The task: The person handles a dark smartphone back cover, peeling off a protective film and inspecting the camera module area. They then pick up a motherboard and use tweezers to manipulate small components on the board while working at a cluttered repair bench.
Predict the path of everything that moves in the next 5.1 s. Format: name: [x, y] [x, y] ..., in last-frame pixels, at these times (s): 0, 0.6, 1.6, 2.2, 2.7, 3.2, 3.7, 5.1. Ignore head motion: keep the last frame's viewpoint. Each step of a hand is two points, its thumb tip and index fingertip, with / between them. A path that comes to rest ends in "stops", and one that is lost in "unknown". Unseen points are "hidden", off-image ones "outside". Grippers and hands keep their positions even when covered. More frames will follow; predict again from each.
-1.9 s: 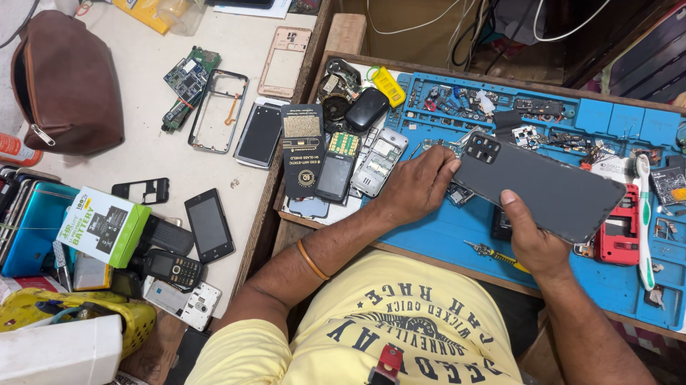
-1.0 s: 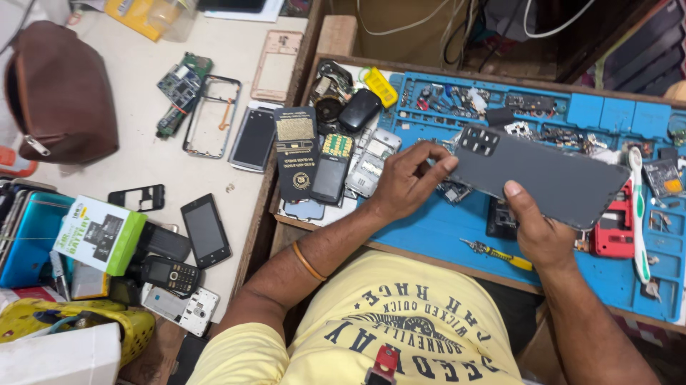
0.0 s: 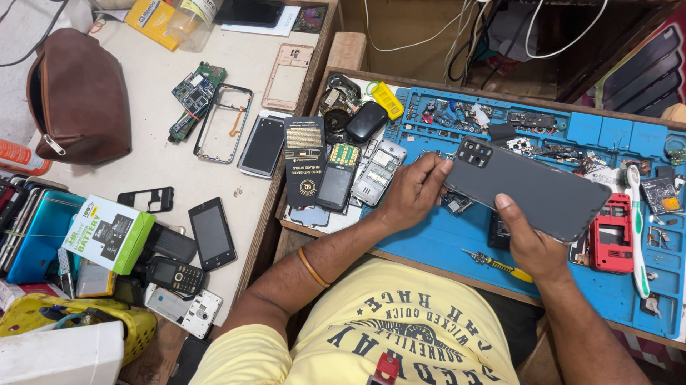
dark gray smartphone back cover: [526, 189] [531, 191] [535, 192] [544, 183] [530, 176] [514, 177] [512, 181] [507, 193]
left hand: [448, 165]/[445, 179] [451, 175]/[439, 179] [453, 170]/[449, 173] [467, 190]/[450, 192] [447, 165]/[454, 174] [442, 158]/[451, 161] [442, 155]/[451, 162] [443, 170]/[442, 173]
right hand: [504, 196]/[503, 186] [506, 199]/[506, 185] [510, 200]/[509, 187] [521, 191]/[518, 193] [512, 191]/[511, 184] [488, 201]/[485, 190] [486, 204]/[484, 193] [490, 208]/[492, 195]

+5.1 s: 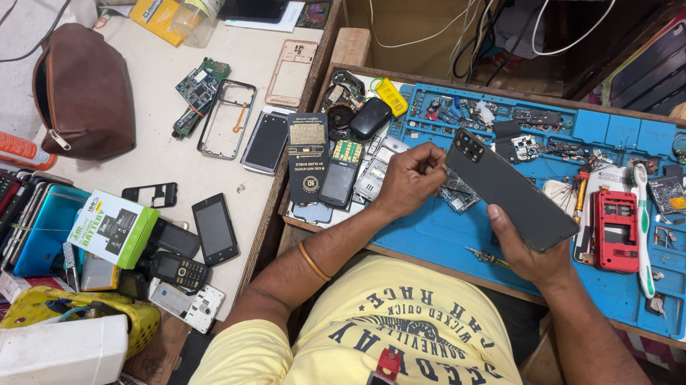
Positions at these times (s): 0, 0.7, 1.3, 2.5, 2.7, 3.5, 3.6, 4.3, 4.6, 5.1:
dark gray smartphone back cover: [511, 190] [529, 186] [531, 184] [539, 187] [544, 185] [521, 184] [501, 182] [490, 206] stops
left hand: [446, 167]/[445, 170] [451, 170]/[454, 169] [448, 164]/[457, 163] [453, 171]/[452, 173] [461, 175]/[456, 175] [449, 163]/[457, 163] [439, 150]/[446, 156] [447, 160]/[462, 166] [446, 161]/[462, 164] [452, 165]/[458, 167]
right hand: [493, 206]/[496, 193] [509, 204]/[504, 192] [506, 203]/[501, 190] [516, 204]/[512, 193] [522, 203]/[517, 191] [490, 208]/[494, 192] [476, 218]/[488, 198] [507, 192]/[505, 198] stops

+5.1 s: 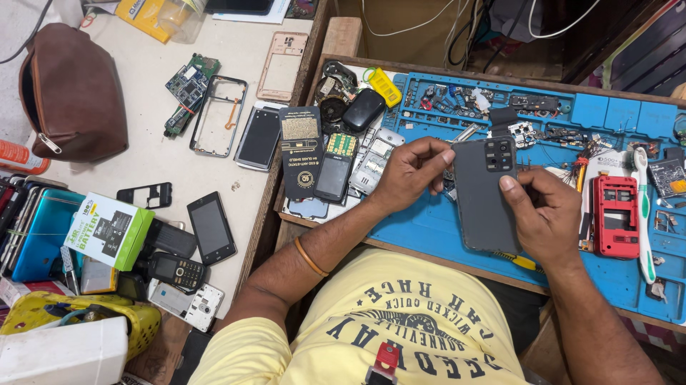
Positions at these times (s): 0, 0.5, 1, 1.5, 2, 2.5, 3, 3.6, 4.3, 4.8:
left hand: [447, 157]/[453, 159] [461, 180]/[456, 179] [453, 168]/[455, 172] [451, 168]/[451, 169] [450, 169]/[445, 170] [450, 170]/[448, 174] [448, 166]/[446, 170] [438, 151]/[438, 173] [456, 170]/[458, 169] [458, 175]/[462, 159]
right hand: [507, 182]/[505, 186] [513, 177]/[512, 183] [506, 181]/[508, 189] [498, 186]/[503, 185] [488, 193]/[499, 191] [506, 182]/[505, 192] [496, 186]/[501, 195] [514, 182]/[513, 191] [509, 183]/[513, 191] [517, 178]/[517, 193]

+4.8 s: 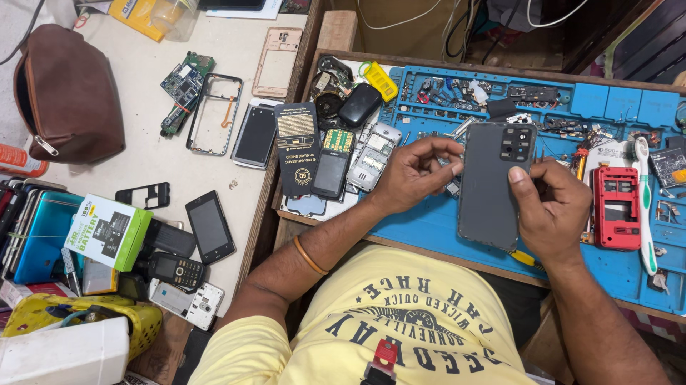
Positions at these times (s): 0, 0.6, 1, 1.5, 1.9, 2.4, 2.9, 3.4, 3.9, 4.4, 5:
dark gray smartphone back cover: [494, 186] [481, 195] [473, 197] [469, 197] [467, 196] [497, 183] [494, 181] [473, 169] [496, 158] [540, 103] [560, 131]
gray-green circuit board: [445, 153] [445, 153] [445, 153] [445, 153] [445, 153] [445, 153] [445, 153] [445, 153] [445, 153] [445, 153] [460, 162]
left hand: [455, 170]/[460, 153] [454, 168]/[455, 156] [448, 162]/[449, 164] [446, 161]/[444, 165] [443, 164]/[439, 165] [432, 156]/[433, 173] [450, 165]/[463, 164] [434, 150]/[446, 159] [462, 190]/[461, 200] [417, 137]/[423, 162] [458, 190]/[460, 164]
right hand: [515, 171]/[515, 187] [492, 188]/[501, 186] [484, 190]/[493, 188] [478, 191]/[489, 189] [475, 189]/[489, 187] [522, 175]/[520, 187] [517, 170]/[512, 175] [493, 179]/[487, 186] [516, 167]/[502, 180] [561, 161]/[555, 178] [591, 170]/[610, 181]

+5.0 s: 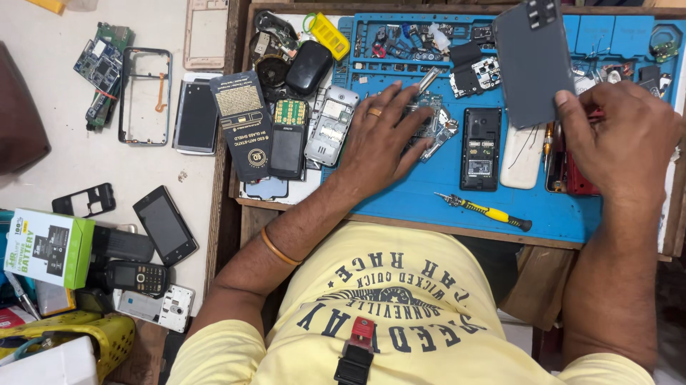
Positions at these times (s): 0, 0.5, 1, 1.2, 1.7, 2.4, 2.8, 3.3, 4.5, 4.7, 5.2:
dark gray smartphone back cover: [534, 62] [520, 71] stops
blue motherboard with metal arm: [435, 123] [431, 126] [426, 121] [430, 119] [427, 113] [486, 115] [486, 114] [519, 98] [486, 114] [475, 113] [414, 96]
gray-green circuit board: [420, 115] [412, 124] [409, 154] [407, 153] [407, 153] [407, 153] [407, 153] [421, 153] [408, 154] stops
left hand: [427, 143]/[426, 113] [427, 146]/[419, 101] [406, 125]/[413, 89] [419, 121]/[413, 102] [433, 79]/[425, 64] [430, 124]/[433, 108] [429, 132]/[431, 105] [420, 181]/[425, 135] [441, 167]/[431, 135] [423, 144]/[435, 128] [376, 103]/[381, 87]
right hand: [568, 103]/[587, 113] [511, 124]/[497, 96] [469, 147]/[469, 129] [449, 169]/[445, 152] [458, 150]/[454, 134] [500, 125]/[501, 121] [500, 127]/[501, 122] [533, 115]/[548, 113] [503, 129]/[510, 119] [481, 132]/[484, 121] [443, 206]/[422, 182]

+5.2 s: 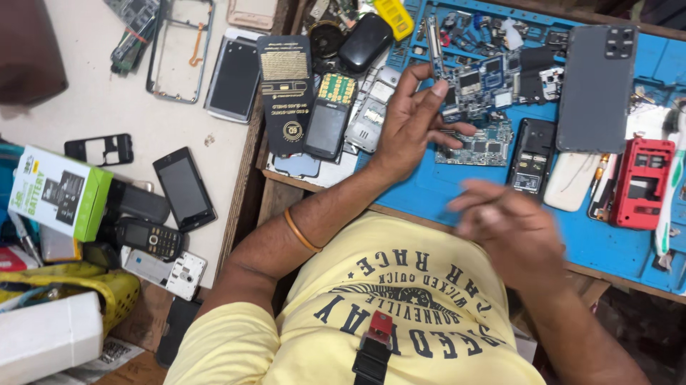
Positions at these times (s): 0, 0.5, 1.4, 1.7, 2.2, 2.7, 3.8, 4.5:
blue motherboard with metal arm: [476, 88] [484, 87] [490, 127] [500, 137] [514, 144] [513, 137] [507, 113] [492, 97]
metal tweezers: hidden hidden [556, 186] [575, 170] [568, 174] [564, 179] [556, 173] [563, 177]
left hand: [439, 89]/[444, 72] [459, 104]/[454, 75] [471, 103]/[488, 93] [486, 126]/[508, 101] [493, 139]/[519, 109] [491, 137]/[514, 104] [491, 141]/[491, 60] [477, 123]/[481, 73]
right hand: [490, 210]/[471, 182] [469, 200]/[461, 171] [541, 182]/[533, 163] [557, 168]/[551, 149] [548, 161]/[548, 147] [547, 161]/[549, 149] [537, 158]/[544, 147] [549, 163]/[556, 154]

